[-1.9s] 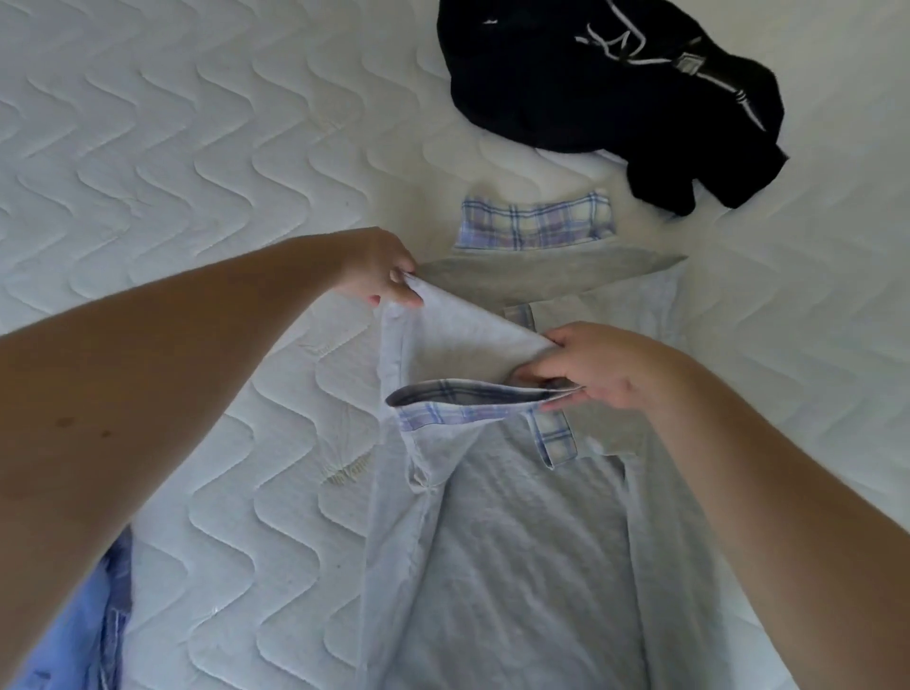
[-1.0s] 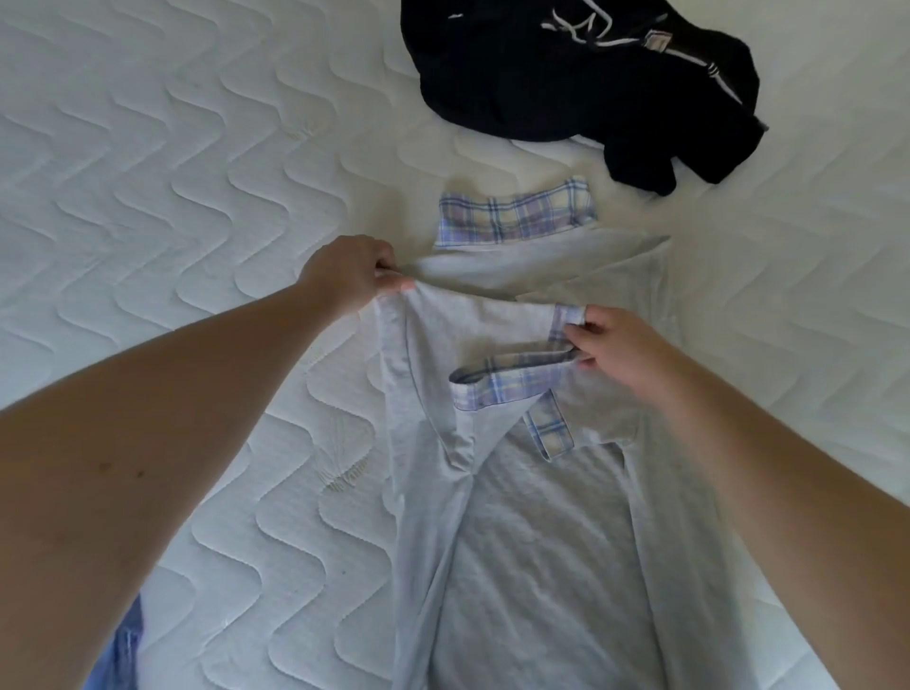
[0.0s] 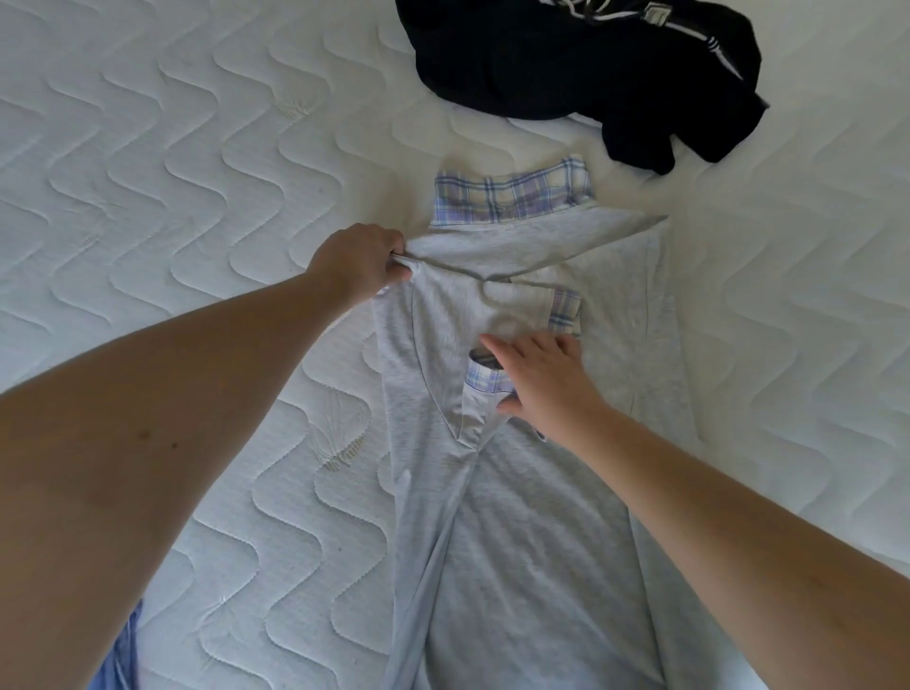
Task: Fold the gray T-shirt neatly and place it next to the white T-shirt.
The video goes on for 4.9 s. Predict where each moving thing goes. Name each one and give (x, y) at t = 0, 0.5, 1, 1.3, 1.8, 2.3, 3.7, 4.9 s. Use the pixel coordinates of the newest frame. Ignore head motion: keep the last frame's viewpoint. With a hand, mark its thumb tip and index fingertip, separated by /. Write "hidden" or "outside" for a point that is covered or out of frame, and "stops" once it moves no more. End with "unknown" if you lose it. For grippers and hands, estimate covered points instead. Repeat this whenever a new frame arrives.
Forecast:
gray T-shirt with plaid collar: (540, 455) (541, 482) (545, 499) (555, 495) (558, 487) (554, 520) (565, 521) (552, 499)
left hand: (408, 266)/(395, 257) (420, 308)/(401, 274) (443, 405)/(447, 394) (427, 461)/(439, 446) (418, 668)/(392, 636) outside outside (419, 593)/(394, 553)
right hand: (493, 407)/(485, 335) (569, 421)/(574, 411) (538, 406)/(554, 434) (548, 457)/(542, 470) (414, 495)/(433, 493) (433, 623)/(442, 618) outside (462, 522)/(484, 498)

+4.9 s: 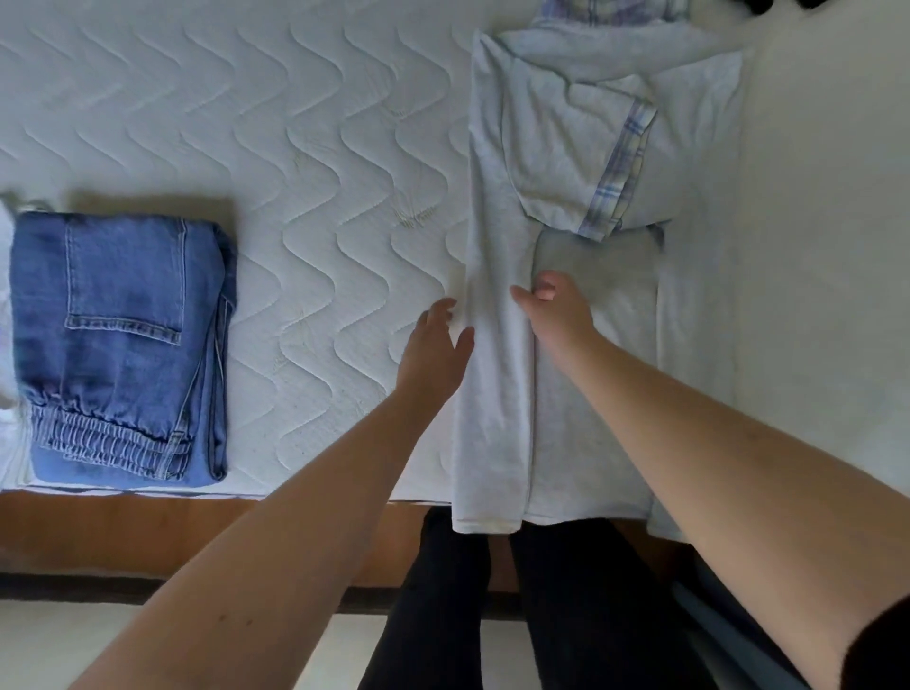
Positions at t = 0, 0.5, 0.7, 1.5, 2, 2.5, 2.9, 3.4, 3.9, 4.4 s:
gray T-shirt with plaid collar: (597, 270) (604, 260) (606, 255) (608, 247) (607, 229) (599, 233) (594, 241) (593, 239) (586, 249) (589, 248)
left hand: (469, 329)/(451, 303) (460, 263)/(457, 262) (495, 199)/(478, 201) (491, 56)/(480, 53) (487, 64)/(463, 59) (606, 100)/(605, 83) (605, 96)/(599, 90) (654, 94)/(634, 87) (571, 84)/(559, 96) (612, 112)/(605, 96)
right hand: (513, 286)/(532, 282) (537, 259)/(550, 271) (542, 225)/(540, 240) (549, 210)/(540, 226) (558, 204)/(548, 222) (588, 187)/(608, 203) (602, 223)/(614, 222) (628, 194)/(635, 196) (638, 99)/(647, 110) (626, 175)/(640, 174)

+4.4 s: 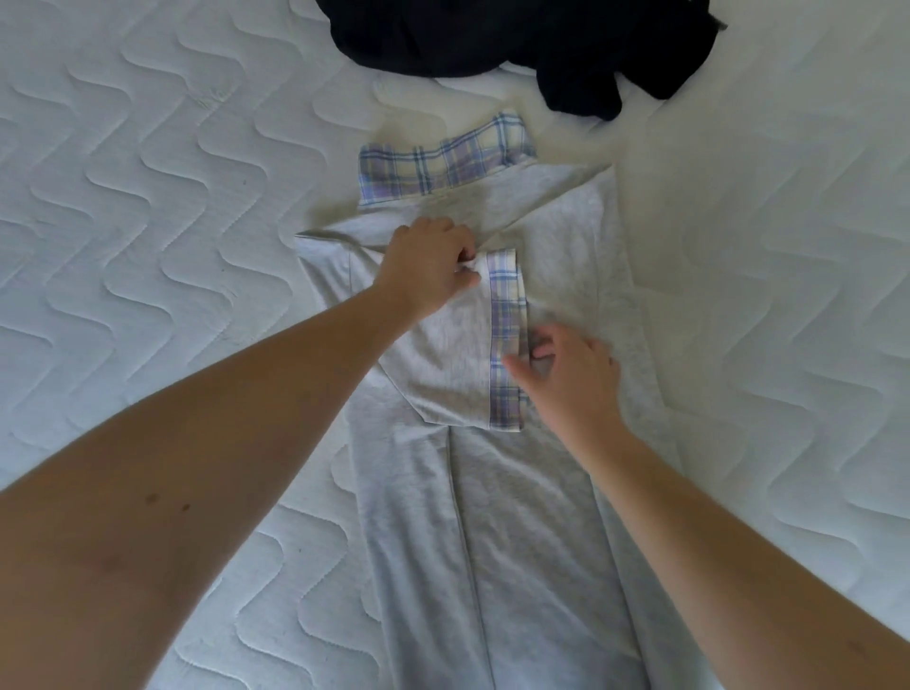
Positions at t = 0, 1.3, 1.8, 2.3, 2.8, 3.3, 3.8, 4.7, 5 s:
gray T-shirt with plaid collar: (495, 438) (514, 456) (520, 459) (531, 487) (528, 488) (533, 516) (535, 541) outside outside
left hand: (476, 272)/(465, 253) (506, 660)/(475, 597) outside outside outside outside outside outside outside
right hand: (508, 350)/(528, 333) (602, 610)/(609, 550) outside outside outside/(740, 680) outside outside outside outside

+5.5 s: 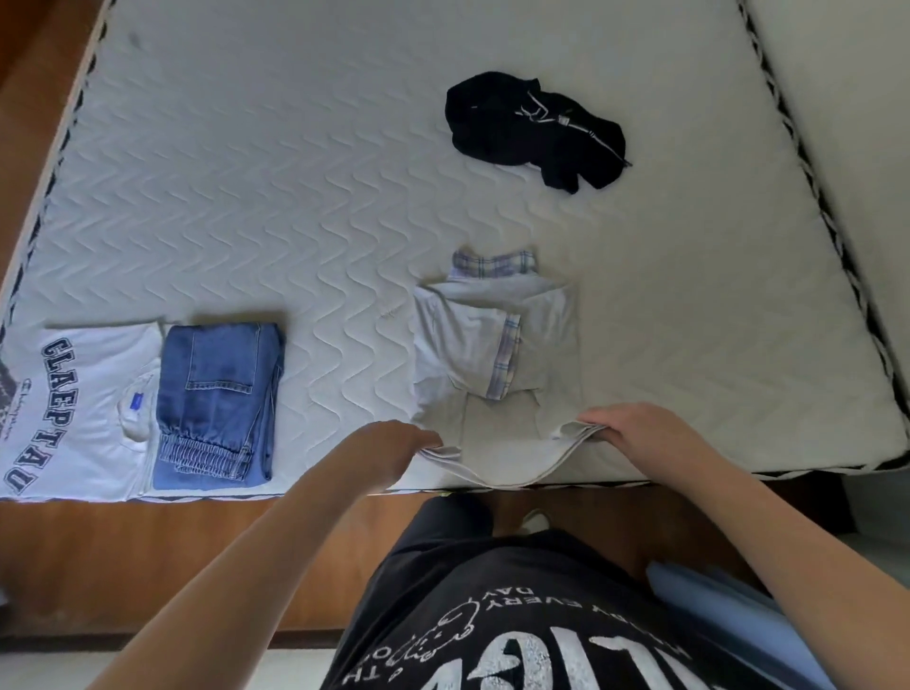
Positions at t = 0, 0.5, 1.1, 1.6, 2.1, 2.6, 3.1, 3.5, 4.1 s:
gray T-shirt with plaid collar: (498, 377) (486, 328) (497, 321) (496, 342) (495, 342) (495, 328) (480, 180) (487, 259) (491, 290)
left hand: (402, 438)/(441, 436) (398, 332)/(429, 337) (431, 269)/(448, 275) (433, 281)/(443, 281) (443, 296)/(437, 286) (441, 284)/(430, 276) (402, 176)/(404, 166) (427, 313)/(435, 304) (448, 351)/(442, 348)
right hand: (589, 431)/(576, 422) (566, 327)/(563, 323) (549, 267)/(550, 265) (537, 273)/(541, 271) (541, 293)/(547, 283) (548, 273)/(550, 272) (561, 178)/(569, 175) (564, 306)/(547, 300) (550, 355)/(551, 340)

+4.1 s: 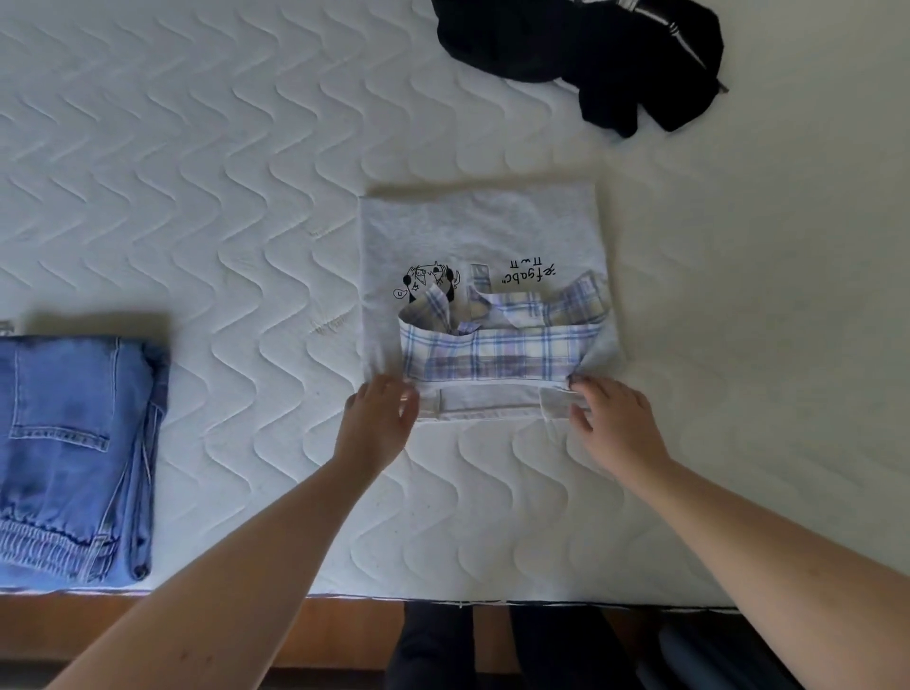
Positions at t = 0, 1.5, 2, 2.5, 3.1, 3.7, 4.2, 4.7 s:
left hand: (414, 397)/(406, 387) (442, 353)/(447, 353) (443, 350)/(448, 344) (434, 332)/(436, 333) (397, 373)/(399, 352) (423, 411)/(424, 401) (386, 381)/(406, 373) (413, 369)/(371, 360)
right hand: (573, 410)/(575, 382) (527, 321)/(532, 288) (524, 320)/(495, 301) (543, 342)/(530, 333) (591, 366)/(574, 358) (570, 387)/(569, 391) (587, 379)/(568, 378) (600, 359)/(607, 365)

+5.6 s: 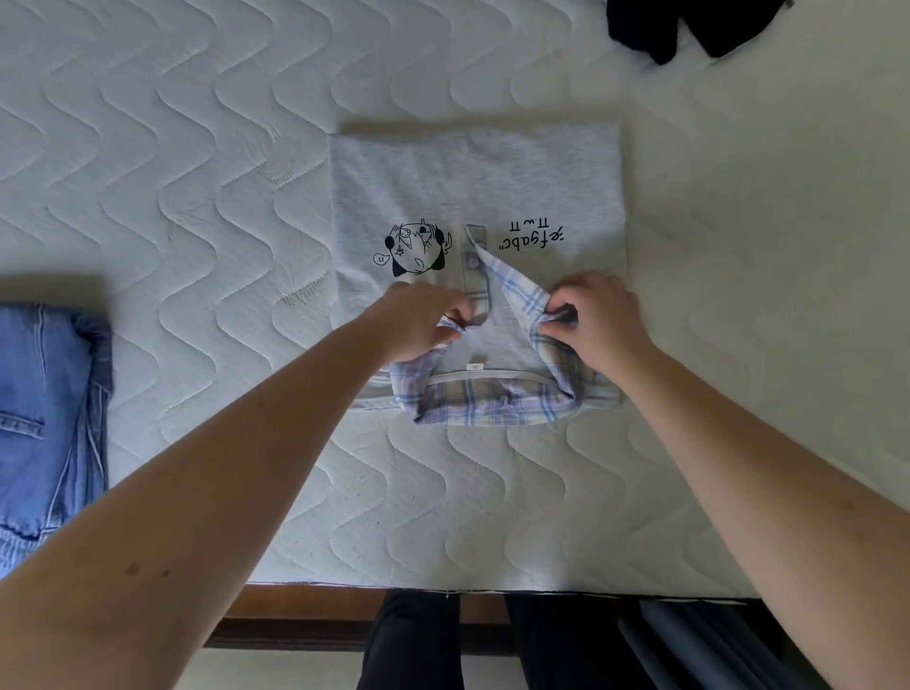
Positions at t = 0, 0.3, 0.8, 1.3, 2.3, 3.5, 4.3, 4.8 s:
left hand: (457, 333)/(465, 318) (459, 335)/(466, 331) (417, 308)/(407, 290) (430, 300)/(426, 281) (493, 284)/(490, 281) (388, 371)/(393, 353) (392, 381)/(374, 382) (421, 345)/(428, 320)
right hand: (542, 325)/(548, 312) (521, 325)/(505, 310) (548, 319)/(556, 283) (528, 318)/(534, 307) (560, 378)/(579, 399) (565, 374)/(555, 369) (565, 379)/(589, 397) (528, 337)/(516, 324)

